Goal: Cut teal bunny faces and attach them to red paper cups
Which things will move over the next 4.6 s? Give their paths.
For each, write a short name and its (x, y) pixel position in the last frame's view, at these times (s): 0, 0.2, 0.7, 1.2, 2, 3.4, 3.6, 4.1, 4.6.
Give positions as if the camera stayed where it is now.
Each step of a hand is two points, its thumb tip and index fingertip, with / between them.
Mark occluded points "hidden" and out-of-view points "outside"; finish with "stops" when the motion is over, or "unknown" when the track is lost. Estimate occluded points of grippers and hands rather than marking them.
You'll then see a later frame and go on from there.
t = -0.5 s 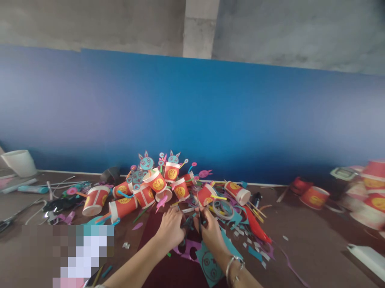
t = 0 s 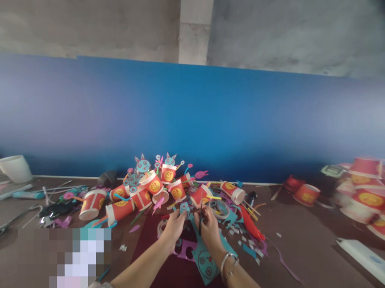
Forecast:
left hand: (189, 210)/(191, 213) (184, 210)/(187, 212) (191, 214)/(191, 217) (182, 207)/(179, 213) (184, 208)/(180, 215) (186, 211)/(182, 220) stops
right hand: (196, 213)/(196, 211) (194, 214)/(195, 212) (195, 214)/(198, 210) (187, 221)/(186, 219) (184, 224)/(186, 228) stops

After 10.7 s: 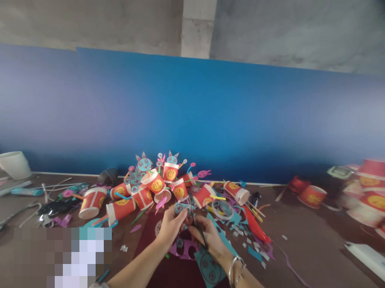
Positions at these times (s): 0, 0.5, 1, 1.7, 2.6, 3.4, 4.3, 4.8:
right hand: (187, 228)/(188, 227) (188, 225)/(188, 214) (186, 228)/(188, 216) (186, 229)/(188, 218) stops

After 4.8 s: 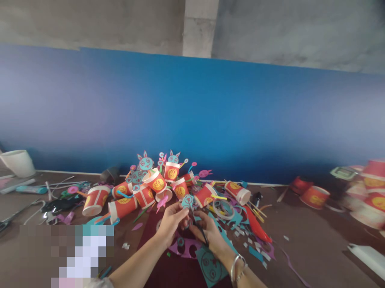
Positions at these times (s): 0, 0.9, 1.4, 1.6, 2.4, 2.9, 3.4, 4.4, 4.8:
small teal paper piece with red drawings: (188, 202) (190, 203) (191, 205) (191, 205) (193, 206) stops

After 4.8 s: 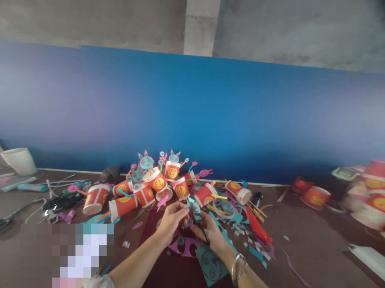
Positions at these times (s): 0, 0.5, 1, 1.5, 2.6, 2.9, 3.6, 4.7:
black-handled scissors: (195, 221) (195, 221) (195, 221) (195, 221) (195, 222) (196, 223) (204, 209) (199, 217)
small teal paper piece with red drawings: (194, 207) (194, 208) (195, 209) (194, 210) (190, 214) (192, 213) (198, 202) (186, 202)
left hand: (191, 207)/(186, 212) (191, 208)/(187, 212) (191, 207)/(186, 212) (191, 207)/(186, 213) (187, 211)/(183, 214) (187, 211)/(182, 215) (187, 218)/(190, 213) (191, 205)/(186, 214)
right hand: (187, 227)/(188, 214) (187, 228)/(188, 216) (188, 228)/(188, 217) (187, 229)/(188, 217) (187, 229)/(187, 218) (187, 234)/(186, 228) (198, 216)/(205, 226) (192, 220)/(191, 223)

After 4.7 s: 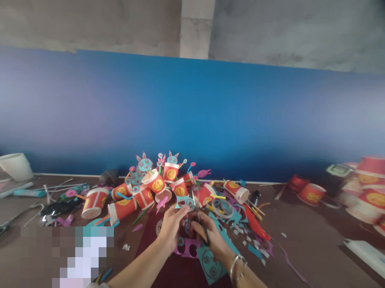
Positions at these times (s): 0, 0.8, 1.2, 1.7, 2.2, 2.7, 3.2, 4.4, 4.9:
left hand: (190, 205)/(185, 214) (191, 207)/(184, 218) (193, 209)/(188, 217) (194, 209)/(191, 217) (194, 209)/(192, 215) (193, 209)/(190, 212) (190, 206)/(183, 216) (190, 206)/(188, 206) (189, 204)/(186, 210)

